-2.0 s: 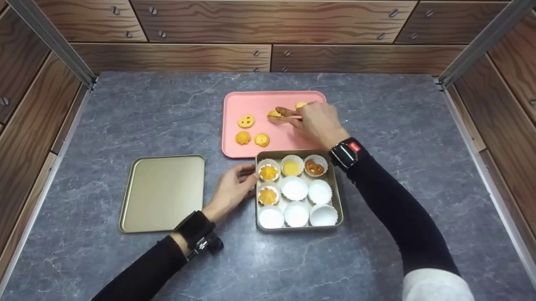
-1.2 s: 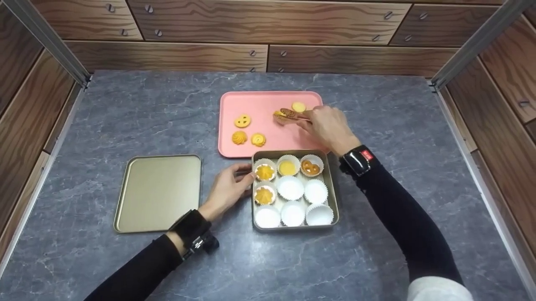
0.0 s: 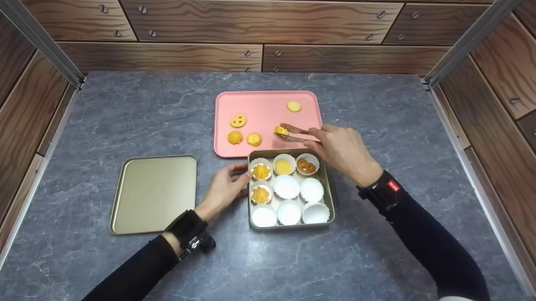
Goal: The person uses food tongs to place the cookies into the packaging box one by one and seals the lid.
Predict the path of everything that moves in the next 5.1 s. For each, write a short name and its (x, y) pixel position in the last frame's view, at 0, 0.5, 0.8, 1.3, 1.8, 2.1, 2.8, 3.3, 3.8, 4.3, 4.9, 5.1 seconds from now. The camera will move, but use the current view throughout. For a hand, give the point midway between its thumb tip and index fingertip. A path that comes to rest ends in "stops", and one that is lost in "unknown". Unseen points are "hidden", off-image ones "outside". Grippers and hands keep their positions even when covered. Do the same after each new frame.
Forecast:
pink-handled metal food tongs: (302, 136) (309, 147) (311, 158) (311, 180) (308, 184) (308, 184) (309, 159) (318, 125) (317, 114) (310, 108) stops
yellow swirl cookie: (281, 131) (287, 142) (289, 154) (289, 180) (285, 184) stops
right hand: (314, 144) (324, 155) (326, 165) (327, 186) (320, 189) (320, 189) (326, 167) (330, 135) (327, 124) (321, 118) stops

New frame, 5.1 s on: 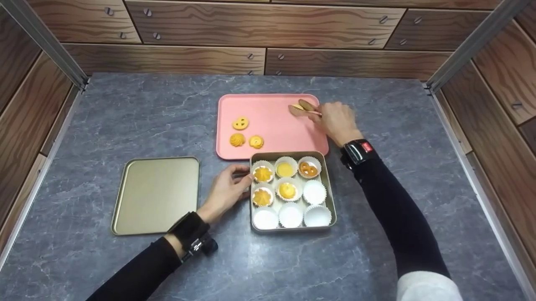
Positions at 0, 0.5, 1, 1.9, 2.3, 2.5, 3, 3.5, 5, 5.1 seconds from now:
pink-handled metal food tongs: (311, 110) (312, 113) (318, 117) (325, 141) (330, 152) (330, 160) (331, 174) (335, 187) (310, 146) (305, 143)
plain pale round cookie: (297, 107) (299, 108) (303, 112) (307, 133) (309, 146) (310, 156) (310, 172) (315, 188) (310, 195) (310, 195)
right hand: (322, 122) (323, 123) (326, 128) (338, 150) (344, 161) (346, 169) (348, 182) (349, 192) (326, 156) (318, 151)

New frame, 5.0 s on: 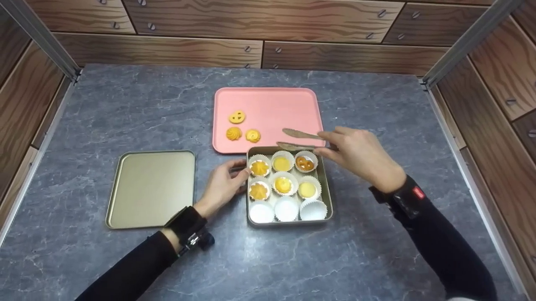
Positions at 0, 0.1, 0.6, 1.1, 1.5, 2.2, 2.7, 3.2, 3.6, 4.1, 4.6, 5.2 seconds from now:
pink-handled metal food tongs: (307, 140) (301, 137) (274, 134) (272, 133) (273, 133) (282, 128) (291, 133) (296, 148) (295, 164) (287, 188) (285, 204) (282, 204)
yellow ring-patterned cookie: (253, 135) (253, 135) (253, 135) (252, 134) (254, 133) (261, 128) (269, 132) (274, 147) (272, 162) (264, 190) (261, 210) (259, 211)
right hand: (323, 150) (315, 146) (287, 142) (284, 141) (285, 141) (293, 138) (306, 144) (313, 158) (312, 171) (305, 193) (300, 207) (298, 207)

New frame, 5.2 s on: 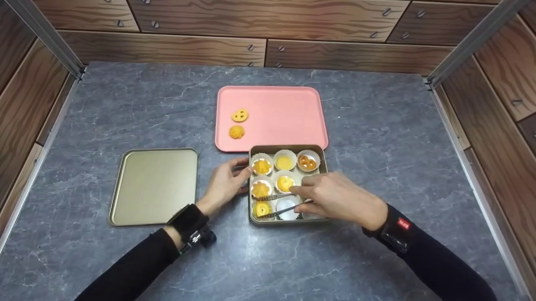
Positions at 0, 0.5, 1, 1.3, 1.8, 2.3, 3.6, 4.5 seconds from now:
pink-handled metal food tongs: (284, 203) (287, 198) (297, 157) (294, 136) (271, 124) (254, 123) (251, 125) (262, 125)
orange ridged cookie: (236, 132) (236, 132) (236, 132) (236, 132) (236, 132) (236, 132) (237, 124) (247, 122)
right hand: (300, 206) (305, 200) (314, 165) (309, 145) (283, 133) (267, 130) (265, 133) (277, 135)

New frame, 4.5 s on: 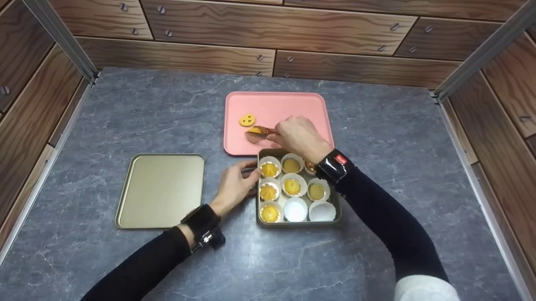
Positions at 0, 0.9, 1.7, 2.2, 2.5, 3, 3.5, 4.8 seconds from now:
pink-handled metal food tongs: (269, 134) (292, 137) (313, 175) (317, 192) (316, 202) (315, 208) (316, 207) (345, 198)
orange ridged cookie: (255, 130) (275, 132) (291, 171) (296, 188) (296, 200) (296, 207) (294, 211) (294, 212)
right hand: (283, 143) (308, 149) (332, 186) (335, 199) (336, 211) (334, 216) (336, 215) (363, 206)

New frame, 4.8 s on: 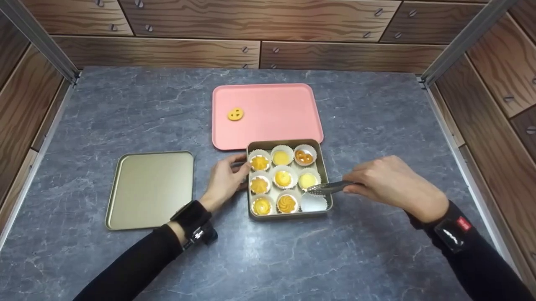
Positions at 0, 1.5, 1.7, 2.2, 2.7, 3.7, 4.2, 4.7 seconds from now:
pink-handled metal food tongs: (335, 186) (266, 118) (259, 113) (255, 108) (251, 104) (274, 110) (292, 127) (310, 144)
yellow chocolate chip cookie: (235, 114) (235, 114) (235, 114) (235, 114) (233, 108) (255, 115) (272, 131) (288, 147)
right hand: (353, 193) (278, 124) (272, 119) (266, 115) (264, 110) (290, 120) (311, 136) (327, 152)

